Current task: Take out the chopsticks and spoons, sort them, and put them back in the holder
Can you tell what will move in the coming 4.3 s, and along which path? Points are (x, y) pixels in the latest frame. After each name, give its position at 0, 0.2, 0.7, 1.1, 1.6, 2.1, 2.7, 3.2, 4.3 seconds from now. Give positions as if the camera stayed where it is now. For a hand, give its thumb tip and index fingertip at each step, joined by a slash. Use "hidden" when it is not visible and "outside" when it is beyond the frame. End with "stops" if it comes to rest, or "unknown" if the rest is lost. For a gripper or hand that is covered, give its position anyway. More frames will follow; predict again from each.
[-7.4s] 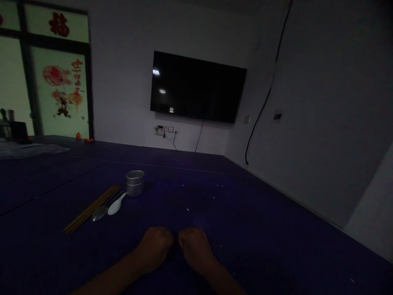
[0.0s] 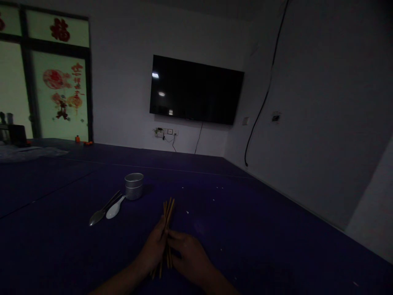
left hand: (168, 228)/(170, 216) (166, 227)/(169, 214) (163, 231)/(170, 211) (165, 229)/(174, 218) (164, 230)/(173, 216) (162, 234)/(168, 227) (164, 231)/(167, 220) (162, 232)/(165, 221) (159, 231)/(165, 219)
right hand: (169, 254)/(156, 249) (166, 258)/(155, 251) (165, 264)/(154, 259) (164, 264)/(154, 258) (166, 264)/(155, 260) (172, 253)/(157, 254) (170, 255)/(157, 247) (170, 252)/(159, 247) (163, 258)/(158, 234)

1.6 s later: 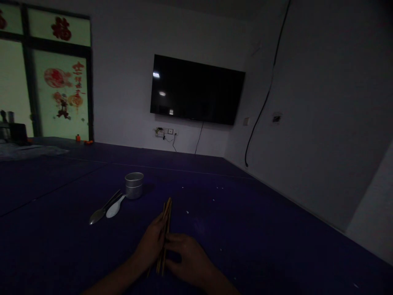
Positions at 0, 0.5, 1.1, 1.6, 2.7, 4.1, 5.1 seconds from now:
left hand: (164, 230)/(172, 215) (162, 234)/(168, 227) (164, 231)/(167, 219) (161, 231)/(165, 220) (158, 231)/(165, 219) (158, 222)/(162, 215) (161, 228)/(162, 222)
right hand: (166, 264)/(155, 259) (172, 253)/(157, 253) (170, 255)/(157, 247) (170, 252)/(158, 247) (163, 257)/(158, 234) (165, 254)/(163, 230) (161, 259)/(162, 230)

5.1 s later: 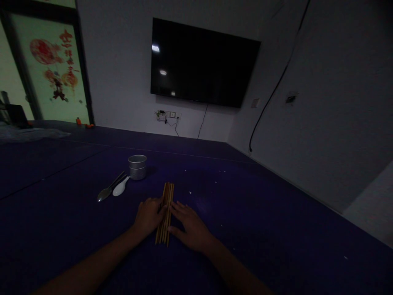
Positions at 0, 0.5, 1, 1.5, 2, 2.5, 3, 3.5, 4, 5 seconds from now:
right hand: (166, 231)/(166, 207) (166, 231)/(167, 207) (166, 231)/(165, 209) (166, 232)/(165, 211) (166, 229)/(164, 213) (166, 228)/(164, 213) (169, 223)/(164, 210) stops

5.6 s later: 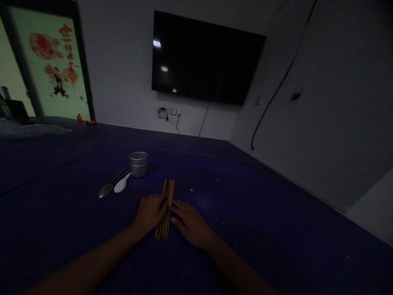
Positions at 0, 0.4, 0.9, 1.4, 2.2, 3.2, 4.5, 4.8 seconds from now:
left hand: (166, 203)/(169, 198) (165, 204)/(169, 196) (165, 203)/(167, 204) (167, 206)/(165, 207) (166, 203)/(164, 209) (162, 202)/(161, 204) (168, 205)/(165, 206) (165, 200)/(162, 202)

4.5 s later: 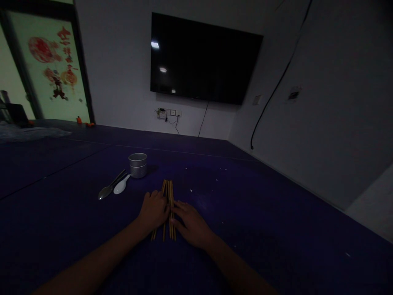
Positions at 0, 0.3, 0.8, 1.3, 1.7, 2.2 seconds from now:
left hand: (168, 206)/(165, 207) (165, 200)/(163, 203) (162, 204)/(160, 207) (159, 202)/(157, 206) (160, 200)/(156, 205) (165, 202)/(163, 206)

